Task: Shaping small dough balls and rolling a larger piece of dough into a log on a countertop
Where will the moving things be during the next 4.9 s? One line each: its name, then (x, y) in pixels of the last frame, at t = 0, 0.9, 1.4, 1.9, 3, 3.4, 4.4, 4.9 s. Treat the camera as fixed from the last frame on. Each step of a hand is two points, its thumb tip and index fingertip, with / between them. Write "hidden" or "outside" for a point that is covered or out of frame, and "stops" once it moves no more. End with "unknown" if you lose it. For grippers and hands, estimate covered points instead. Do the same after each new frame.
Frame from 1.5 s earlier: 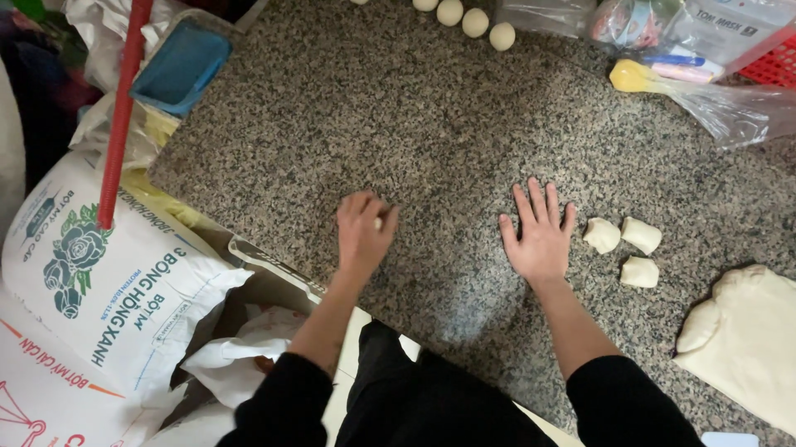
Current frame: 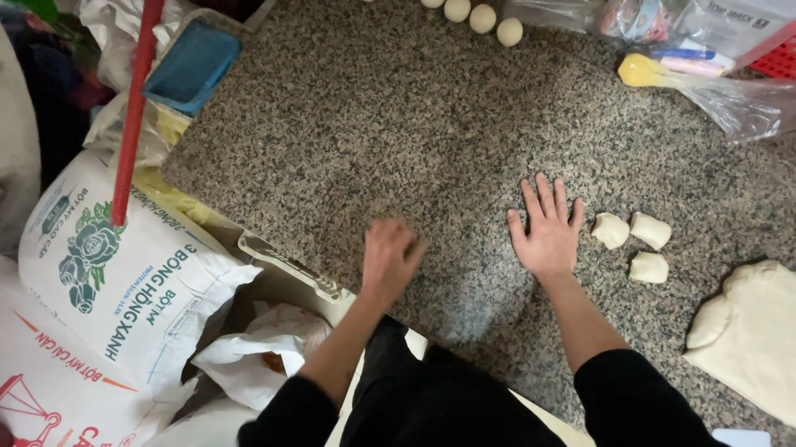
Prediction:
small round dough ball: hidden hidden hidden (383, 269) (361, 276) (364, 263) (392, 2) outside
left hand: (420, 235)/(405, 246) (421, 239)/(408, 246) (423, 259)/(406, 260) (409, 267)/(391, 262) (379, 290)/(363, 242) (372, 273)/(373, 234) (401, 10)/outside (401, 14)/outside

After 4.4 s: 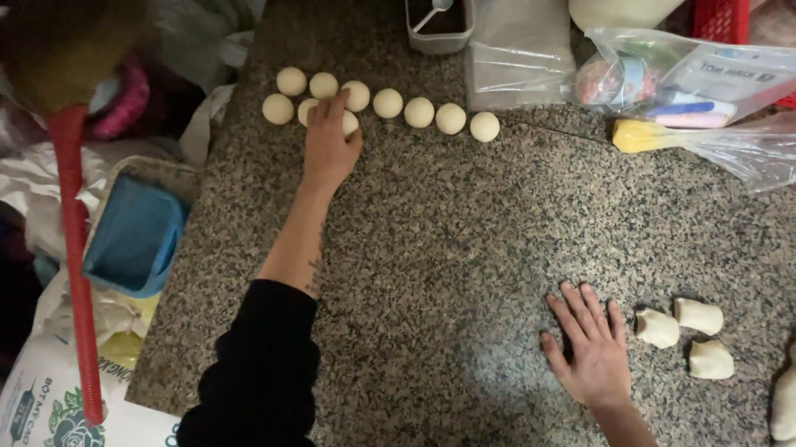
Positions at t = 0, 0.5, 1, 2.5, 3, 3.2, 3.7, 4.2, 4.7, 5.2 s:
small dough piece: (657, 328) (657, 328) (657, 328) hidden hidden hidden (438, 344) (421, 345) (405, 336) (403, 342)
left hand: (358, 128)/(349, 92) (363, 145)/(351, 102) (469, 362)/(471, 331) (531, 371)/(513, 366) (513, 338)/(493, 342) (479, 338)/(461, 338) (463, 336)/(446, 344) (444, 335)/(435, 343) (426, 325)/(420, 335) (426, 329)/(415, 338)
right hand: (544, 340)/(548, 298) (543, 338)/(548, 296) (567, 337)/(580, 307) (570, 319)/(579, 295) (590, 327)/(608, 292) stops

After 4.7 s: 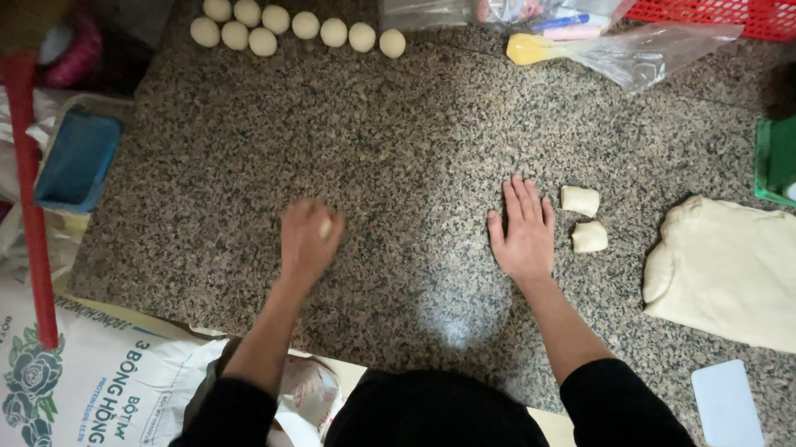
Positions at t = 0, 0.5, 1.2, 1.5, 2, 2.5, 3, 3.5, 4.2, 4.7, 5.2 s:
small dough piece: (323, 227) (319, 232) (315, 240) (314, 244) (307, 251) (306, 254) (310, 260) (313, 267) hidden hidden hidden
left hand: (342, 218)/(336, 225) (339, 217)/(331, 227) (364, 242)/(354, 262) (332, 226)/(327, 240) (328, 235)/(322, 246) (326, 236)/(321, 248) (331, 239)/(322, 253) (335, 245)/(325, 261) (374, 286)/(360, 294) stops

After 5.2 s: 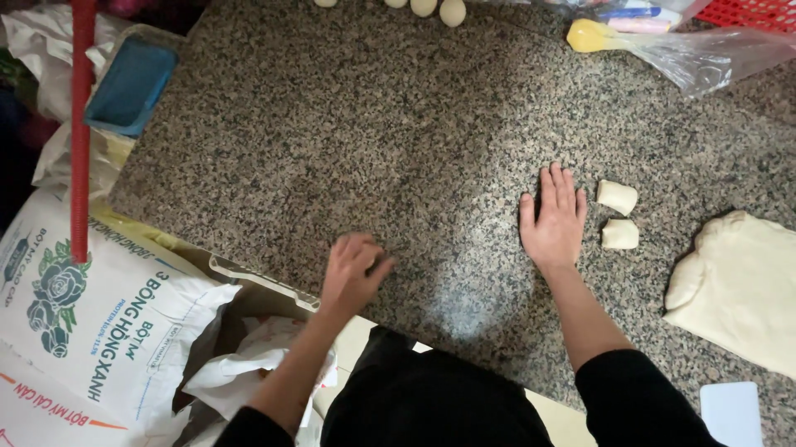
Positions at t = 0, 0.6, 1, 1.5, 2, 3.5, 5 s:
small dough piece: hidden (354, 236) (356, 253) (354, 250) (362, 270) (350, 39) outside
left hand: (392, 250)/(377, 255) (377, 224)/(362, 232) (379, 245)/(369, 247) (377, 243)/(361, 240) (384, 265)/(369, 253) (364, 52)/outside (370, 199)/(369, 172)
right hand: (522, 196)/(542, 171) (522, 196)/(541, 170) (522, 197)/(542, 170) (522, 196)/(541, 170) (522, 195)/(541, 170) (522, 194)/(538, 169) (539, 186)/(552, 168)

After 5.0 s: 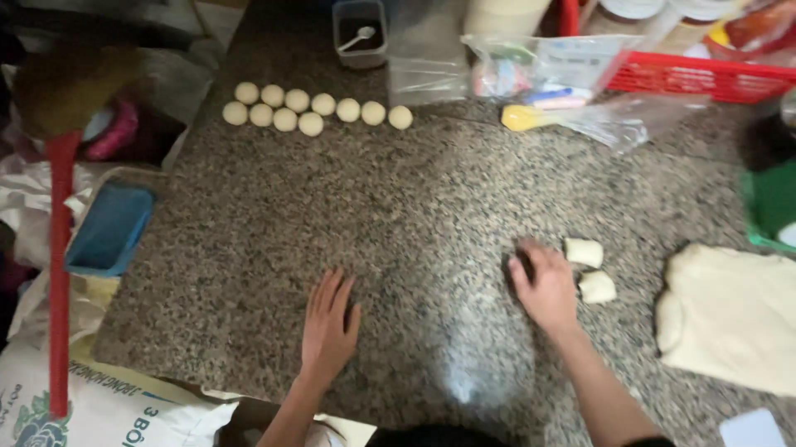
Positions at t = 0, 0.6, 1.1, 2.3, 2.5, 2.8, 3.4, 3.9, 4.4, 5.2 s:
small dough piece: (585, 252) (566, 249) (403, 336) (364, 301) (358, 295) (357, 300) (354, 310) (346, 309) (340, 303) (331, 301)
left hand: (359, 304)/(354, 277) (357, 311)/(353, 290) (366, 304)/(360, 286) (408, 296)/(394, 310) (376, 282)/(365, 289) (402, 310)/(390, 320) (372, 295)/(363, 302) (364, 296)/(356, 304) (355, 289)/(349, 302) (381, 308)/(371, 323)
right hand: (516, 261)/(523, 241) (553, 254)/(560, 240) (404, 329)/(404, 318) (481, 290)/(482, 261) stops

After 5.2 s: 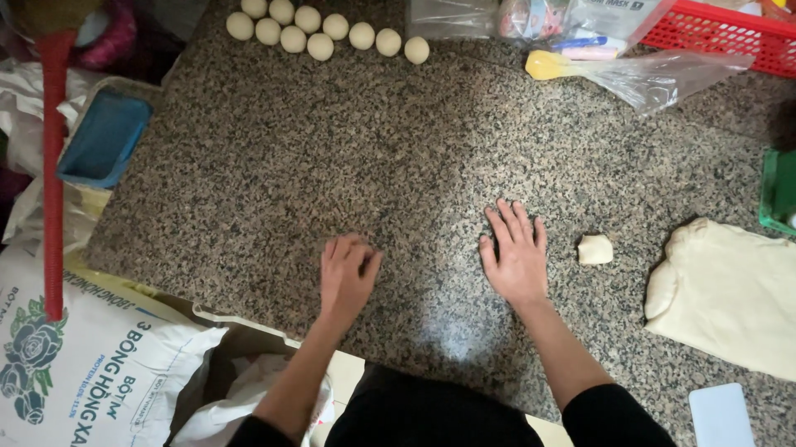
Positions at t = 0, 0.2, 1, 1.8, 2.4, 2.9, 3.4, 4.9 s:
small dough piece: (327, 233) (324, 232) (350, 269) hidden hidden hidden hidden (343, 294)
left hand: (376, 246)/(365, 260) (340, 217)/(335, 230) (366, 254)/(355, 265) (358, 230)/(350, 246) (374, 263)/(363, 277) (375, 273)/(363, 284) (375, 278)/(362, 284) (361, 287)/(345, 277)

